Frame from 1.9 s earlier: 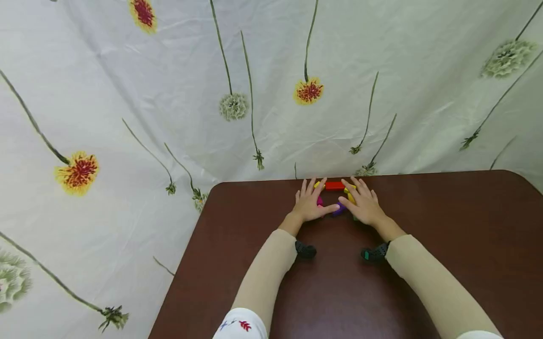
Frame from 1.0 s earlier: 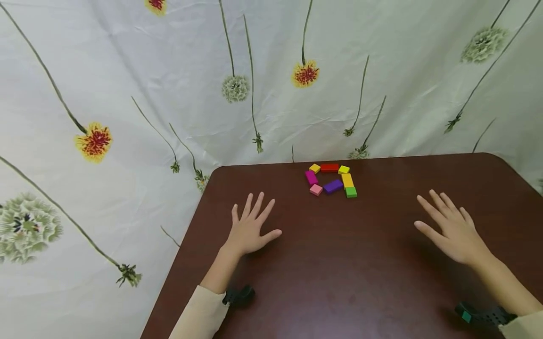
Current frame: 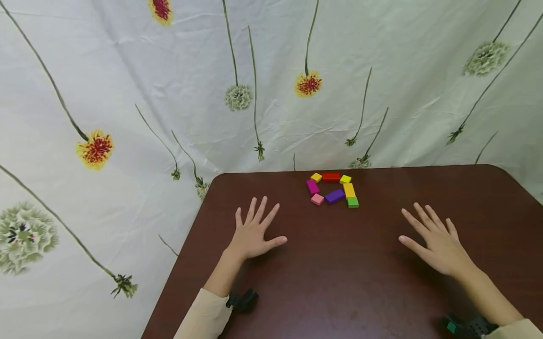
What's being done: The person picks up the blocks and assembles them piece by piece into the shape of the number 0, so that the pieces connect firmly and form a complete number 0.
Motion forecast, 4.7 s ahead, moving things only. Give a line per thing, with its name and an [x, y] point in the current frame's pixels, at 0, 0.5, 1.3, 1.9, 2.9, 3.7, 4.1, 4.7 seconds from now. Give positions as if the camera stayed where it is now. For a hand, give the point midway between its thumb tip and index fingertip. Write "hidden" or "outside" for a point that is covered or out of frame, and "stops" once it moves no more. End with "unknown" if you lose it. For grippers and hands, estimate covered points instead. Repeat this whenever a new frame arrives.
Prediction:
purple rectangular block: [335, 196] [335, 196] [334, 196] [337, 203] [335, 247] [335, 254] stops
left hand: [272, 221] [305, 204] [320, 199] [320, 205] [318, 246] [317, 254] [316, 254] [300, 203]
right hand: [389, 222] [349, 203] [333, 197] [332, 203] [331, 245] [331, 254] [334, 248] [346, 203]

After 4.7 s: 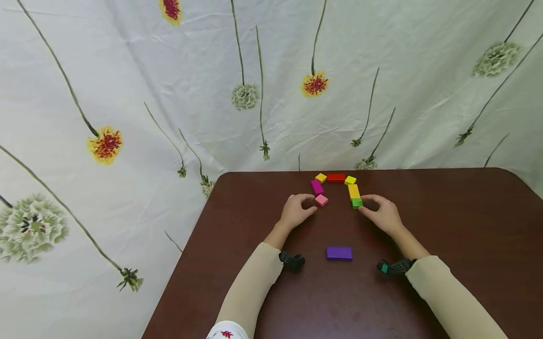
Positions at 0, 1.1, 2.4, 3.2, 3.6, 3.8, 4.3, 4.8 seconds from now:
green square block: [357, 202] [357, 203] [356, 240] [357, 244] stops
left hand: [305, 203] [312, 212] [320, 254] stops
right hand: [350, 203] [348, 203] [348, 240] [347, 246] [343, 245] [339, 245] [337, 249] [337, 249]

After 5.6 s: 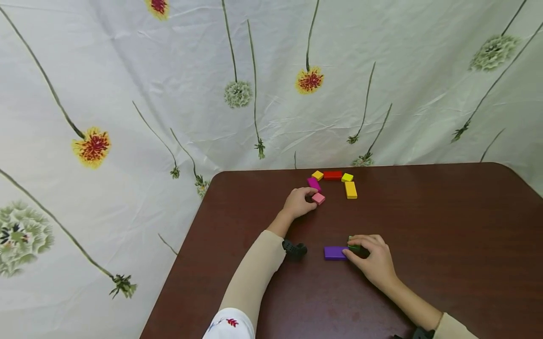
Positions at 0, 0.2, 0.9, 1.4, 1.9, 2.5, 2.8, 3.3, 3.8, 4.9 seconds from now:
light pink square block: [318, 198] [319, 198] [319, 206] [318, 220] [317, 237] [317, 243] stops
left hand: [306, 196] [307, 196] [306, 206] [305, 220] [304, 238] [302, 246] [303, 246] [308, 244] [315, 246] [315, 247]
right hand: [334, 249] [334, 249] [334, 249] [334, 249] [335, 248] [334, 249] [334, 248] [334, 248] [335, 248] [347, 195]

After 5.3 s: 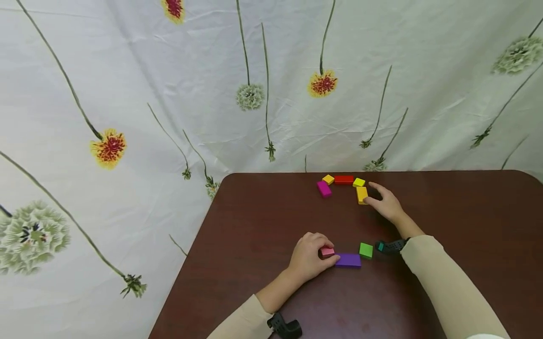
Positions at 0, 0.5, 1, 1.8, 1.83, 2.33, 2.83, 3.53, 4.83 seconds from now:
yellow rectangular block: [362, 195] [362, 194] [363, 198] [362, 223] [362, 224] [364, 229] stops
right hand: [355, 191] [351, 195] [352, 198] [352, 222] [352, 223] [353, 229] [353, 230] [354, 230] [352, 242]

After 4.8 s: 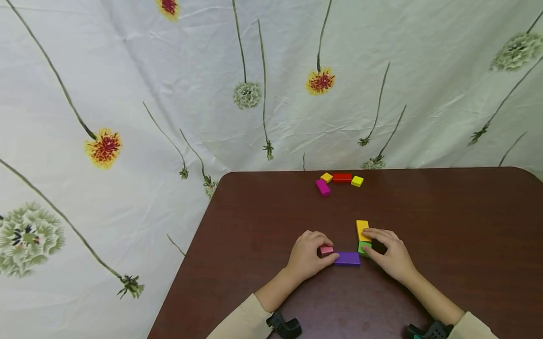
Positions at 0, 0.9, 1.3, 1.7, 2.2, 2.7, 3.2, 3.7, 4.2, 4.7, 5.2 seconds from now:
magenta rectangular block: [323, 187] [323, 187] [323, 187] [323, 187] [323, 187] [323, 186] [324, 191] [325, 208] [325, 221] [323, 228] [323, 229]
left hand: [324, 251] [324, 251] [320, 236] [305, 196] [309, 187] [310, 186] [312, 190] [313, 207] [312, 220] [310, 227] [311, 228]

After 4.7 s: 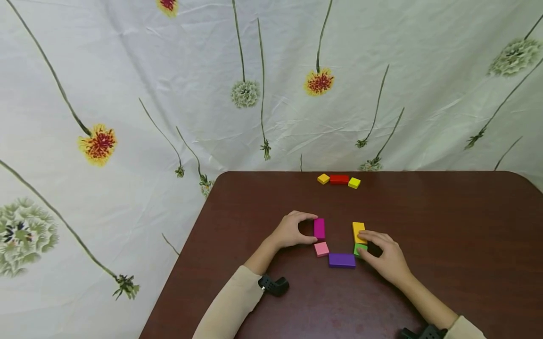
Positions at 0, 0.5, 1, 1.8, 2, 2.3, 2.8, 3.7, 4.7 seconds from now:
left hand: [307, 227] [307, 229] [306, 227] [306, 225] [307, 226] [312, 238] stops
right hand: [346, 243] [347, 243] [347, 243] [347, 243] [347, 243] [347, 243] [347, 243] [354, 216] [347, 182]

